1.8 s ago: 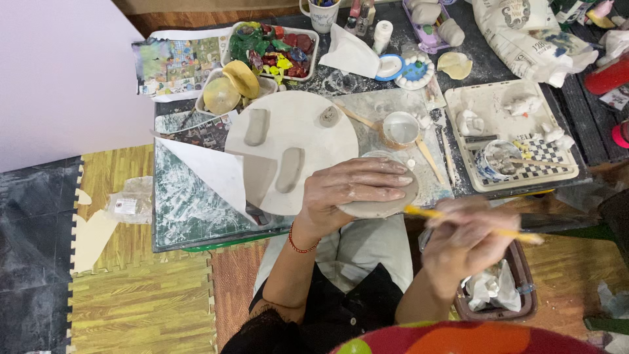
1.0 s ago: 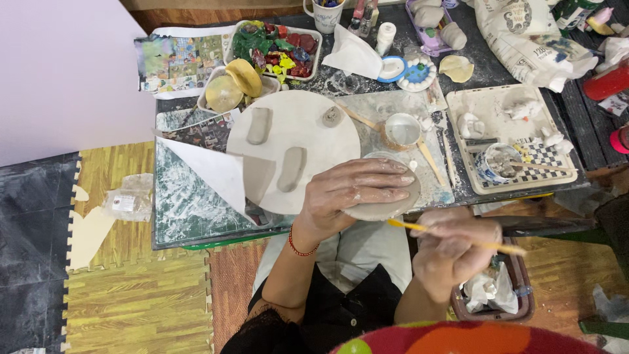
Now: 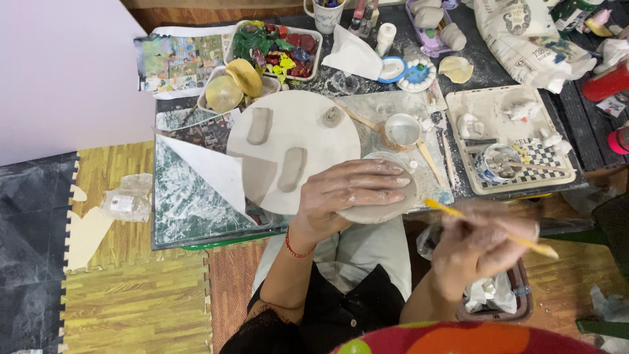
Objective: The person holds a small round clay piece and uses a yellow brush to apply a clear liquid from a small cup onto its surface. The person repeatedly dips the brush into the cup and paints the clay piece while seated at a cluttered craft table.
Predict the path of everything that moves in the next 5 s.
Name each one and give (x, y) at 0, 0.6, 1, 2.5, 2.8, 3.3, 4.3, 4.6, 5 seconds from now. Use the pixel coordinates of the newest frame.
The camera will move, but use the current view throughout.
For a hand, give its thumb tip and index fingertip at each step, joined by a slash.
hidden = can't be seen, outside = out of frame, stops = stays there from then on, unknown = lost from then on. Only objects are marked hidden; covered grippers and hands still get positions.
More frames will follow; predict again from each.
flat round gray clay disc: (376, 198) (388, 194) (384, 192) (380, 189) (382, 191) (377, 190) (376, 195) (375, 195) (364, 186)
yellow brush-like sculpting tool: (490, 229) (483, 242) (482, 234) (477, 221) (442, 243) (453, 241) (467, 227) (466, 231) (471, 208)
left hand: (378, 207)/(396, 194) (389, 203)/(407, 190) (386, 200)/(405, 186) (375, 195)/(395, 184) (379, 197)/(398, 185) (378, 199)/(396, 184) (385, 208)/(393, 189) (378, 206)/(391, 192) (375, 192)/(382, 183)
right hand: (497, 222)/(489, 212) (490, 245)/(481, 230) (481, 243)/(472, 233) (478, 225)/(474, 214) (438, 239)/(439, 232) (443, 232)/(448, 229) (475, 228)/(470, 214) (471, 235)/(470, 222) (473, 203)/(471, 203)

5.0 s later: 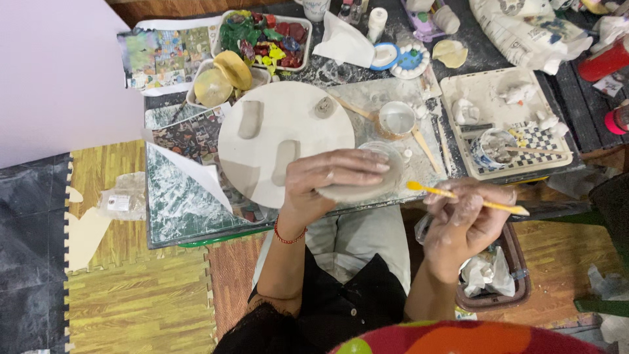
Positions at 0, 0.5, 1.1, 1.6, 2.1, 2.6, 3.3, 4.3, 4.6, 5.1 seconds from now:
flat round gray clay disc: (356, 181) (345, 159) (345, 155) (362, 154) (373, 175) (365, 175) (370, 177) (358, 180) (362, 180) (369, 179)
yellow brush-like sculpting tool: (467, 199) (424, 175) (396, 175) (483, 186) (461, 191) (474, 189) (447, 211) (462, 196) (432, 231) (435, 227)
left hand: (367, 187)/(374, 177) (360, 162)/(363, 142) (362, 157)/(359, 136) (372, 156)/(357, 149) (383, 182)/(379, 169) (378, 180)/(369, 169) (381, 186)/(376, 174) (371, 184)/(366, 175) (375, 184)/(370, 176) (377, 187)/(378, 175)
right hand: (469, 194)/(467, 194) (408, 172)/(414, 166) (375, 173)/(383, 169) (476, 178)/(480, 179) (455, 184)/(465, 179) (469, 179)/(477, 176) (437, 208)/(445, 198) (455, 195)/(462, 191) (429, 226)/(429, 220) (427, 229)/(434, 216)

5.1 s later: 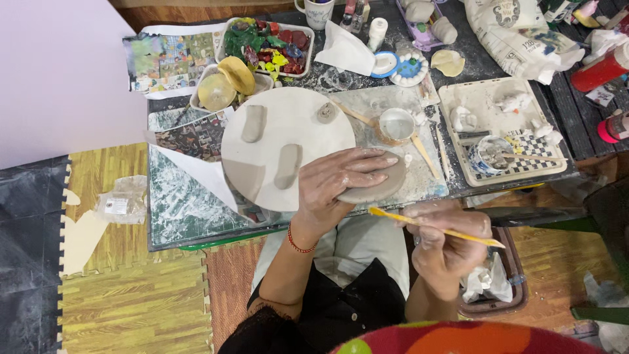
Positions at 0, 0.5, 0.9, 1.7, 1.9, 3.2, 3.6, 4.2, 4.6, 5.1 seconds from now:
yellow brush-like sculpting tool: (436, 228) (460, 220) (479, 211) (437, 237) (466, 220) (464, 244) (433, 225) (432, 239) (429, 253) (433, 243)
right hand: (428, 230)/(434, 218) (453, 218)/(456, 210) (468, 208)/(473, 202) (428, 239)/(435, 226) (453, 217)/(457, 211) (454, 239)/(455, 226) (429, 227)/(435, 214) (423, 235)/(431, 229) (423, 238)/(421, 234) (429, 228)/(427, 225)

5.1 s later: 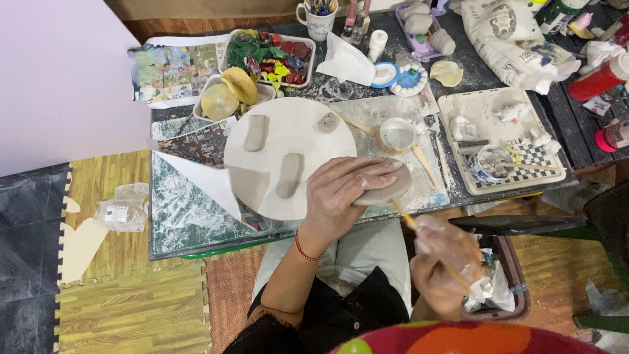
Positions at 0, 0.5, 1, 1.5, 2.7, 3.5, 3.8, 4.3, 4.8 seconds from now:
flat round gray clay disc: (379, 185) (374, 184) (374, 181) (363, 174) (357, 164) (358, 163) (359, 161) (372, 178) (347, 153)
yellow brush-like sculpting tool: (432, 247) (409, 253) (425, 247) (505, 184) (444, 141) (439, 147) (449, 150) (475, 192) (424, 184)
left hand: (382, 184)/(387, 176) (379, 187)/(381, 176) (379, 185)/(382, 172) (369, 175)/(367, 164) (368, 166)/(364, 155) (372, 166)/(365, 154) (372, 164)/(366, 154) (386, 180)/(381, 166) (358, 155)/(343, 144)
right hand: (428, 232)/(426, 229) (399, 240)/(404, 241) (416, 245)/(419, 242) (502, 177)/(500, 180) (439, 138)/(440, 140) (433, 147)/(440, 144) (445, 147)/(444, 146) (480, 190)/(469, 190) (422, 183)/(427, 181)

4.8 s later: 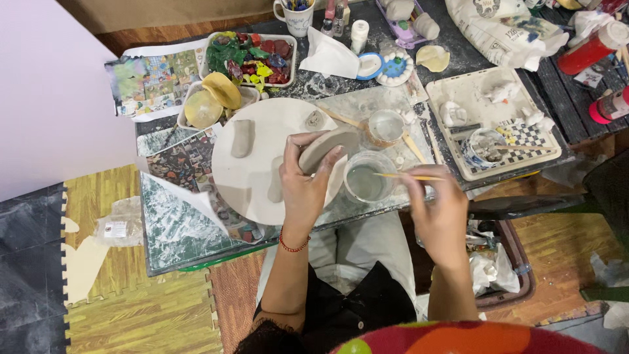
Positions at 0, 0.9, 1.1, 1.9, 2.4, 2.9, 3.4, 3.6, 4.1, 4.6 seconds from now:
flat round gray clay disc: (328, 150) (360, 175) (364, 178) (367, 180) (368, 178) (364, 181) (365, 182) (368, 182) (358, 190) (350, 191)
yellow brush-like sculpting tool: (408, 176) (449, 207) (424, 204) (440, 212) (418, 216) (442, 214) (465, 202) (423, 217) (457, 192) (459, 208)
left hand: (339, 151)/(323, 141) (370, 177)/(372, 159) (374, 182)/(377, 163) (369, 182)/(380, 168) (374, 183)/(380, 165) (366, 184)/(377, 168) (362, 182)/(374, 169) (370, 185)/(381, 170) (367, 192)/(375, 179) (364, 195)/(365, 185)
right hand: (405, 175)/(411, 172) (473, 203)/(456, 203) (442, 212)/(432, 199) (460, 207)/(449, 216) (434, 225)/(427, 211) (462, 217)/(450, 204) (477, 209)/(466, 200) (437, 223)/(434, 210) (483, 195)/(466, 195) (487, 213)/(472, 206)

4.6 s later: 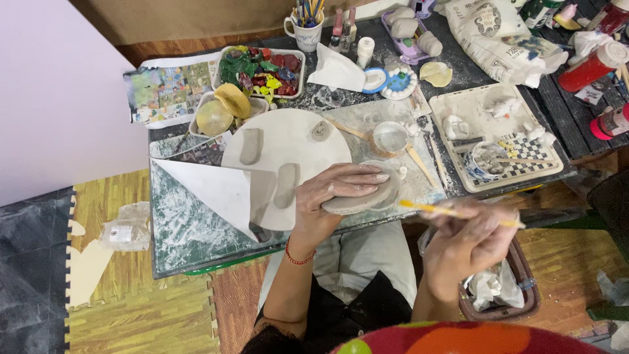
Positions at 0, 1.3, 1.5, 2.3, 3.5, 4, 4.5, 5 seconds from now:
flat round gray clay disc: (357, 195) (357, 204) (358, 203) (359, 208) (357, 178) (362, 187) (365, 194) (362, 189)
yellow brush-like sculpting tool: (462, 214) (446, 198) (450, 207) (441, 215) (462, 228) (452, 231) (422, 258) (410, 261)
left hand: (370, 200)/(372, 189) (371, 215)/(368, 206) (368, 214)/(364, 207) (371, 216)/(371, 213) (352, 167)/(359, 157) (364, 185)/(371, 167) (370, 194)/(375, 172) (363, 187)/(367, 171)
right hand: (488, 219)/(475, 213) (472, 194)/(451, 199) (477, 205)/(456, 207) (468, 211)/(450, 207) (468, 227)/(481, 223) (441, 227)/(459, 220) (412, 246)/(426, 245) (398, 249)/(408, 245)

